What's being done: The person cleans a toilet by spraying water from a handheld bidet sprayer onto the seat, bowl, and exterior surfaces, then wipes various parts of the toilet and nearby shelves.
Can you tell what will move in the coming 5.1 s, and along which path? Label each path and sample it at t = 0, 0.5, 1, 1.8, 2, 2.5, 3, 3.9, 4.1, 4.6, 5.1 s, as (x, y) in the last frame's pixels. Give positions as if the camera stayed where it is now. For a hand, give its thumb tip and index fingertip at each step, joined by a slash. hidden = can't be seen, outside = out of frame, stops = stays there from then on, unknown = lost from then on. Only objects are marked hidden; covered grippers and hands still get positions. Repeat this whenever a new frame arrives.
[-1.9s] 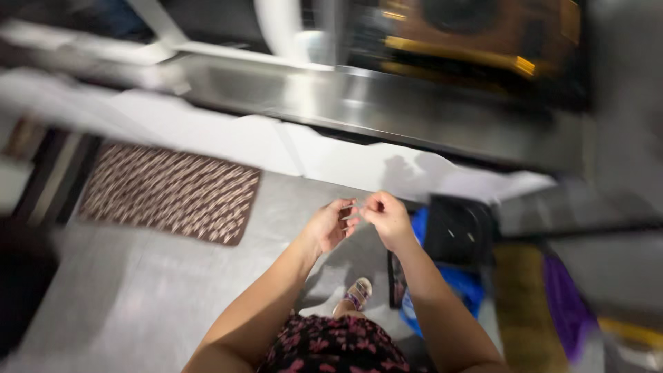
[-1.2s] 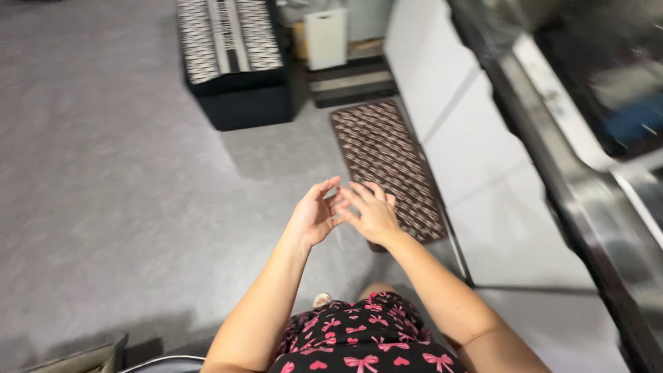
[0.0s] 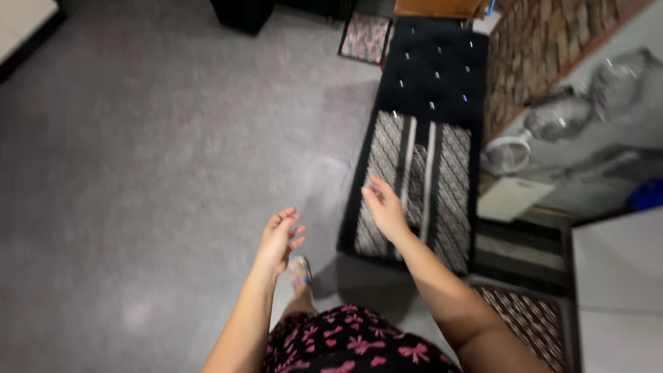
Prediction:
left hand: (294, 217)/(294, 210) (318, 56)/(320, 60) outside outside outside outside outside outside outside outside outside
right hand: (365, 191)/(371, 177) (384, 71)/(389, 70) outside outside outside outside outside outside outside outside outside

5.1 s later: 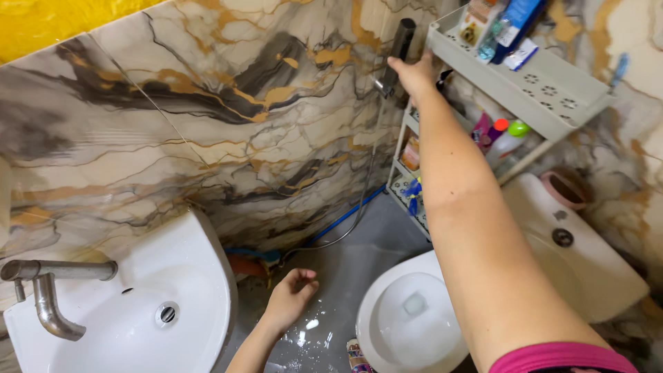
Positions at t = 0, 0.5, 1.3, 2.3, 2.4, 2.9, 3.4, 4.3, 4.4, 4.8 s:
metal handheld bidet sprayer: (399, 50) (399, 74) outside outside outside outside outside outside outside outside
left hand: (314, 284)/(312, 277) (331, 260)/(317, 241) outside outside outside outside outside outside outside outside
right hand: (391, 60)/(428, 47) (377, 86)/(388, 88) outside outside outside outside outside outside outside outside

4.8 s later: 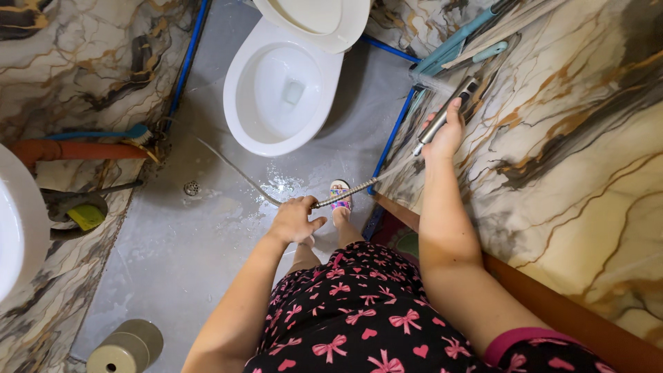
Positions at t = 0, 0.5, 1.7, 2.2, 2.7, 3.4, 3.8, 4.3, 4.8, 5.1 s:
metal handheld bidet sprayer: (446, 112) (430, 122) (314, 177) (182, 209) (141, 223) (86, 107) (84, 40) (99, 8) (109, 27) (70, 92)
left hand: (324, 221)/(315, 205) (321, 222)/(310, 209) (250, 295)/(246, 294) (231, 318)/(226, 316) (217, 320)/(213, 319) (180, 270)/(175, 269) (175, 230)/(171, 238) (178, 198)/(174, 207) (155, 183)/(150, 189) (106, 161)/(97, 148)
right hand: (461, 98)/(443, 106) (447, 107)/(427, 118) (316, 161)/(309, 175) (171, 199)/(182, 209) (124, 215)/(141, 223) (71, 117)/(99, 115) (69, 50)/(102, 54) (88, 18)/(120, 29) (85, 20)/(114, 37) (45, 64)/(70, 77)

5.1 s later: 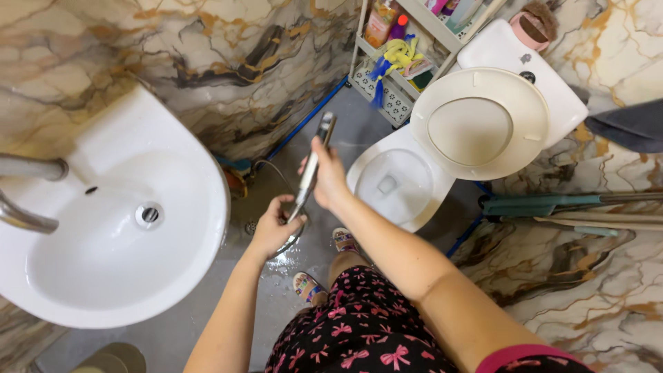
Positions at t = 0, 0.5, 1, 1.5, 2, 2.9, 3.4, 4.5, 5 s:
metal handheld bidet sprayer: (314, 161) (296, 148) (304, 133) (312, 137) (312, 128) (323, 135) (324, 127) (338, 119) (332, 110)
blue and yellow rubber gloves: (392, 62) (392, 62) (392, 62) (386, 62) (392, 69) (391, 69) (391, 48) stops
pink Domex refill pouch: (439, 5) (439, 5) (439, 5) (439, 5) (439, 5) (439, 5) (439, 5) (439, 5) outside
left hand: (304, 219)/(293, 203) (290, 169)/(278, 157) (298, 143)/(291, 140) (304, 146)/(298, 142) (306, 138)/(300, 133) (314, 142)/(309, 137) (315, 134)/(310, 131) (327, 128)/(323, 120) (324, 122)/(316, 115)
right hand: (317, 140)/(315, 149) (352, 127)/(352, 131) (363, 88)/(369, 87) (379, 66)/(382, 63) (411, 59)/(429, 55) (381, 75)/(381, 80) (422, 42)/(416, 42) (399, 43)/(403, 43) outside

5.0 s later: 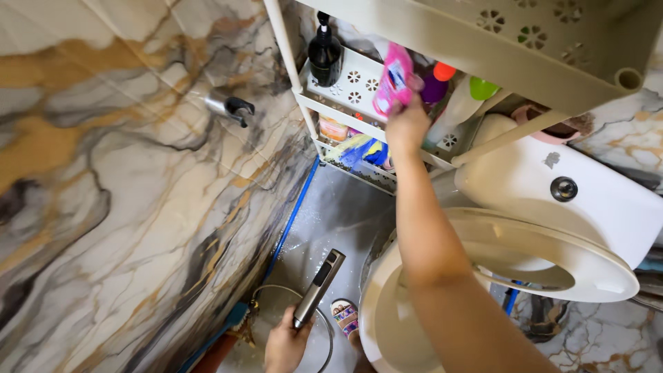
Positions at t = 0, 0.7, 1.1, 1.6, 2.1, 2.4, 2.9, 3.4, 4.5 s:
metal handheld bidet sprayer: (318, 288) (319, 279) (324, 281) (318, 283) (318, 282) (321, 289) (322, 288) (321, 292) (312, 301)
pink Domex refill pouch: (395, 80) (354, 72) stops
purple bottle with orange cap: (436, 83) (429, 91) (419, 90) (376, 80) (371, 91) stops
translucent bottle with green cap and red label: (460, 106) (470, 106) (458, 104) (412, 80) (406, 91) stops
pink scrub brush with yellow-green sponge: (397, 159) (397, 159) (397, 159) (397, 159) (397, 159) (397, 159) (403, 158) (399, 156) (449, 117)
left hand: (313, 319)/(300, 305) (313, 314)/(301, 299) (317, 313)/(307, 298) (312, 315)/(300, 303) (313, 310)/(304, 300) (316, 313)/(305, 301) (315, 313)/(306, 300) (313, 315)/(305, 304) (308, 336)/(294, 320)
right hand: (400, 100)/(409, 92) (436, 110)/(475, 117) (433, 116)/(494, 114) (403, 100)/(437, 80) (384, 175)/(393, 175) (401, 161)/(415, 171) (408, 156)/(418, 157) (400, 158)/(419, 153) (434, 130)/(486, 119)

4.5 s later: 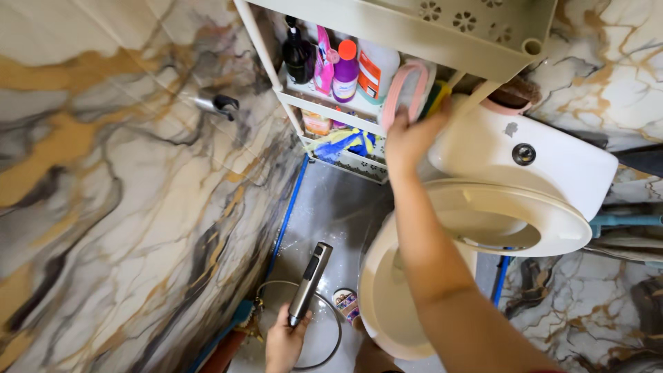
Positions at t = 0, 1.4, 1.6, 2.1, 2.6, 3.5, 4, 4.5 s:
metal handheld bidet sprayer: (310, 283) (303, 290) (310, 287) (312, 281) (320, 289) (322, 271) (332, 247) (386, 229)
blue and yellow rubber gloves: (344, 143) (344, 143) (344, 143) (344, 143) (342, 139) (365, 138) (378, 146) (378, 146)
pink scrub brush with yellow-green sponge: (410, 95) (415, 92) (415, 101) (415, 110) stops
left hand: (309, 314)/(295, 302) (305, 321)/(293, 311) (311, 319)/(300, 309) (313, 308)/(303, 301) (317, 313)/(308, 304) (321, 295)/(311, 286) (343, 289)/(320, 267) (307, 151)/(326, 146)
right hand: (404, 112)/(447, 96) (409, 88)/(414, 91) (415, 88)/(423, 90) (382, 111)/(385, 99) (341, 159)/(338, 149) (368, 148)/(381, 132) (331, 242)/(323, 239) (387, 208)/(366, 217)

